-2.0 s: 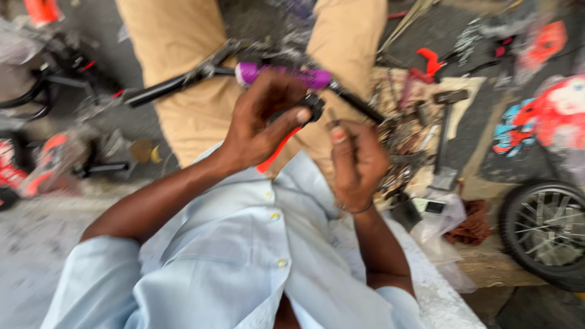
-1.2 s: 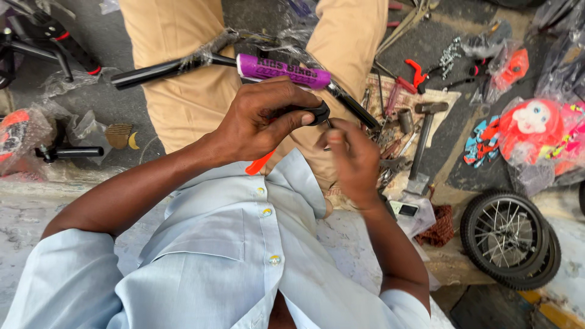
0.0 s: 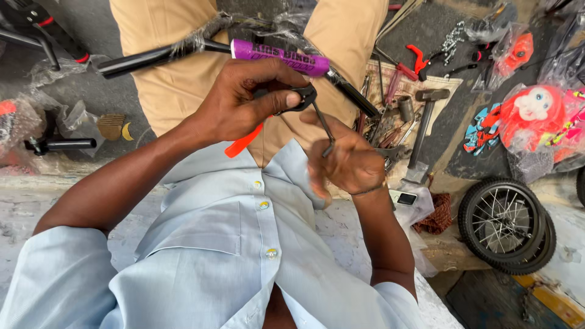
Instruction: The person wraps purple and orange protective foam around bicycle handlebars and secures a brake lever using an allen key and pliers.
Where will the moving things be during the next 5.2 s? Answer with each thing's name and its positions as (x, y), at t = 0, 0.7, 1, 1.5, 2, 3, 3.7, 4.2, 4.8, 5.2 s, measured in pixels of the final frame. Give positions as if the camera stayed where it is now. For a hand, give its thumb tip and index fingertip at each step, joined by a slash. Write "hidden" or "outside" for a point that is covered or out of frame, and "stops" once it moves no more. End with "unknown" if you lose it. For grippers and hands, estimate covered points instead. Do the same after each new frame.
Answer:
orange and black brake lever: (265, 117) (278, 129) (280, 132) (274, 137) (246, 91) (323, 18) outside (292, 4) (401, 42) (419, 95)
pink-handled pliers: (393, 6) (393, 6) (393, 6) hidden hidden hidden hidden hidden (436, 106) (466, 124)
left hand: (297, 98)/(304, 85) (304, 129)/(310, 105) (310, 126)/(311, 102) (305, 119)/(311, 111) (253, 56)/(252, 47) (346, 29)/(334, 26) (303, 9)/outside (313, 11)/outside (405, 58)/(409, 40) (415, 102)/(423, 94)
right hand: (325, 134)/(313, 120) (321, 134)/(317, 129) (330, 129)/(332, 122) (324, 141)/(311, 146) (376, 111)/(376, 108) (409, 121)/(411, 122) (407, 61)/(407, 62) (397, 17)/(393, 14) (431, 118)/(434, 108) (465, 134)/(468, 120)

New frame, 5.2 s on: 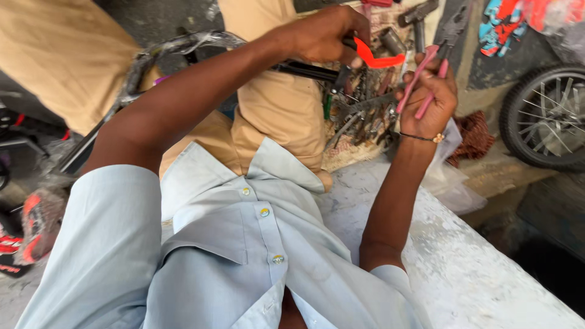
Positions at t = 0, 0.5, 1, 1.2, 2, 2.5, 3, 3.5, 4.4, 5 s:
orange and black brake lever: (360, 53) (361, 44) (358, 44) (358, 44) (344, 49) (354, 49) (350, 54) (344, 60) outside outside
black handlebar with purple pad: (194, 66) (194, 66) (194, 66) (194, 66) (194, 66) (194, 66) (194, 66) (194, 66) (107, 8) (93, 15)
pink-handled pliers: (436, 59) (400, 83) (392, 107) (354, 110) (347, 107) (375, 117) (387, 108) (355, 127) (441, 132) (470, 174)
left hand: (358, 64)/(366, 49) (350, 53)/(357, 34) (348, 51)/(353, 41) (350, 50)/(355, 39) (347, 57)/(347, 52) (337, 55)/(338, 52) unknown
right hand: (433, 76)/(435, 57) (389, 93)/(398, 79) (370, 114)/(376, 102) (348, 121)/(354, 110) (339, 127)/(341, 116) (372, 116)/(369, 112) (355, 102)/(356, 96) (353, 118)/(350, 122) (417, 126)/(433, 134) (423, 155)/(418, 161)

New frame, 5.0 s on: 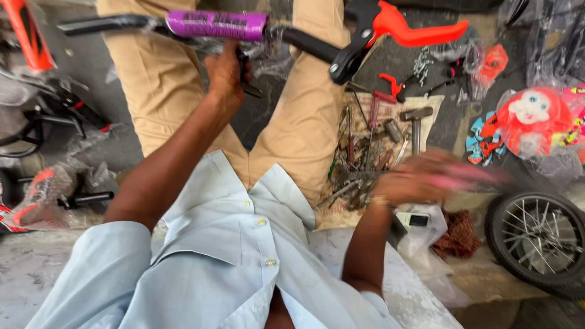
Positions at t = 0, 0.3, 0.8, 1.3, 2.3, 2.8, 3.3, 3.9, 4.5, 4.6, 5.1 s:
orange and black brake lever: (384, 26) (400, 49) (355, 113) (356, 95) (349, 121) (345, 115) (354, 84) (357, 97) stops
black handlebar with purple pad: (218, 25) (233, 33) (231, 40) (225, 67) (256, 99) (261, 97) (265, 93) (268, 101) stops
pink-handled pliers: (471, 177) (521, 240) (359, 135) hidden hidden hidden hidden hidden hidden hidden hidden
black rubber grip with pink rings: (455, 69) (455, 69) (455, 69) (455, 69) hidden hidden hidden (467, 91) (396, 138) (390, 145) (364, 147)
left hand: (235, 34)/(240, 55) (239, 38)/(244, 57) (244, 47)/(244, 62) (215, 39)/(220, 49) (243, 70)/(230, 53) (250, 75)/(235, 57) (261, 68)/(266, 73) (264, 144)/(265, 145) (395, 151)/(407, 113) (390, 158)/(405, 126) (367, 160)/(377, 137)
right hand: (434, 158)/(430, 165) (499, 198)/(483, 194) (348, 139)/(347, 129) (360, 129)/(378, 132) (330, 151)/(344, 93) (333, 128)/(353, 58) (345, 116)/(371, 79) (456, 91)/(464, 85) (400, 151)/(397, 131) (392, 162)/(391, 138) (368, 160)/(367, 143)

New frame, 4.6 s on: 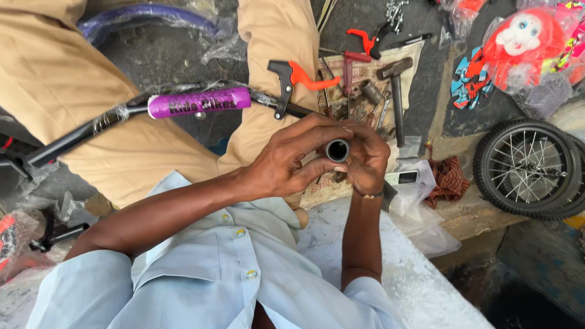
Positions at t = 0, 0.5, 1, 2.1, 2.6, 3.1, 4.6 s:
orange and black brake lever: (294, 77) (294, 77) (279, 79) (275, 83) (279, 91) (284, 77) (284, 77)
black handlebar with purple pad: (199, 101) (199, 101) (175, 102) (186, 112) (194, 112) (210, 105) (234, 87)
black rubber grip with pink rings: (338, 150) (301, 160) (321, 137) (313, 116) (317, 128) (310, 143) (325, 124)
left hand: (339, 168)/(350, 132) (315, 174)/(321, 148) (230, 107)/(209, 84) (243, 120)/(228, 92) (250, 122)/(233, 100) (240, 154)/(231, 141) (231, 124)/(228, 125)
right hand: (346, 164)/(344, 132) (319, 167)/(319, 142) (322, 141)/(333, 127) (310, 134)/(312, 119) (308, 145)/(315, 130) (314, 140)/(314, 116) (324, 121)/(330, 99)

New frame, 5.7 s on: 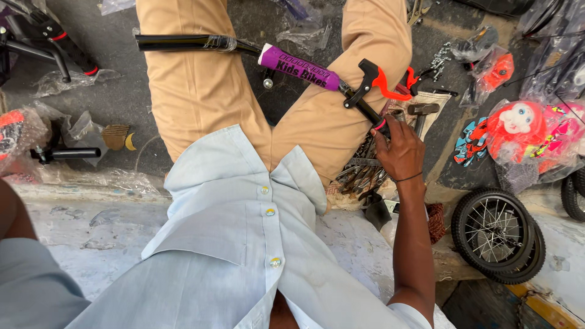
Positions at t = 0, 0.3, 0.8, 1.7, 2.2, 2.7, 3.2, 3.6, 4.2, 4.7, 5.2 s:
left hand: (221, 273)/(222, 241) (256, 157)/(265, 140) (296, 121)/(287, 119) (298, 121)/(290, 119) (303, 120)/(295, 116) (300, 115)/(293, 111) (302, 114)/(294, 110) (302, 114)/(294, 110) (302, 113)/(293, 109) (297, 124)/(289, 120) (305, 122)/(296, 119)
right hand: (373, 131)/(387, 115) (374, 131)/(386, 115) (374, 135)/(386, 120) (375, 135)/(388, 120) (381, 135)/(394, 119) (380, 131)/(392, 113) (379, 130)/(393, 112) (378, 129)/(393, 112) (378, 129)/(392, 112) (376, 140)/(389, 129) (382, 136)/(393, 127)

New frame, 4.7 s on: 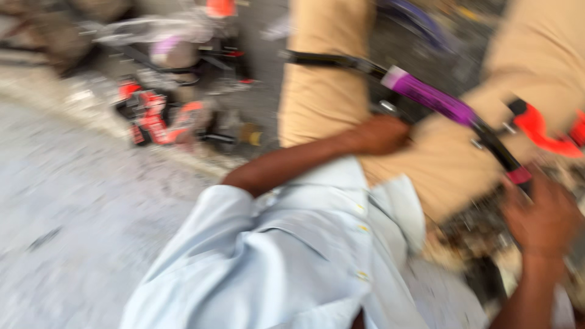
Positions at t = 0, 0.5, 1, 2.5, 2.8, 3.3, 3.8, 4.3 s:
orange and black brake lever: (528, 122) (528, 122) (528, 122) (530, 112) (526, 108) (530, 99) (527, 108) (531, 111)
black handlebar with purple pad: (430, 96) (437, 93) (430, 89) (411, 87) (407, 86) (416, 82) (409, 87) (405, 89)
black rubber grip with pink rings: (527, 186) (534, 179) (528, 175) (532, 189) (532, 183) (539, 175) (540, 193) (536, 189)
left hand: (409, 143)/(401, 138) (418, 143)/(408, 138) (414, 138)/(406, 132) (394, 58)/(388, 69) (390, 54)/(387, 65) (394, 60)/(391, 69) (385, 70)/(387, 76) (382, 68)/(385, 71)
right hand: (506, 181)/(529, 171) (516, 178)/(536, 170) (513, 177)/(535, 166) (506, 182)/(535, 171) (507, 177)/(535, 161) (506, 168)/(539, 154) (524, 174)/(524, 168) (513, 174)/(551, 163)

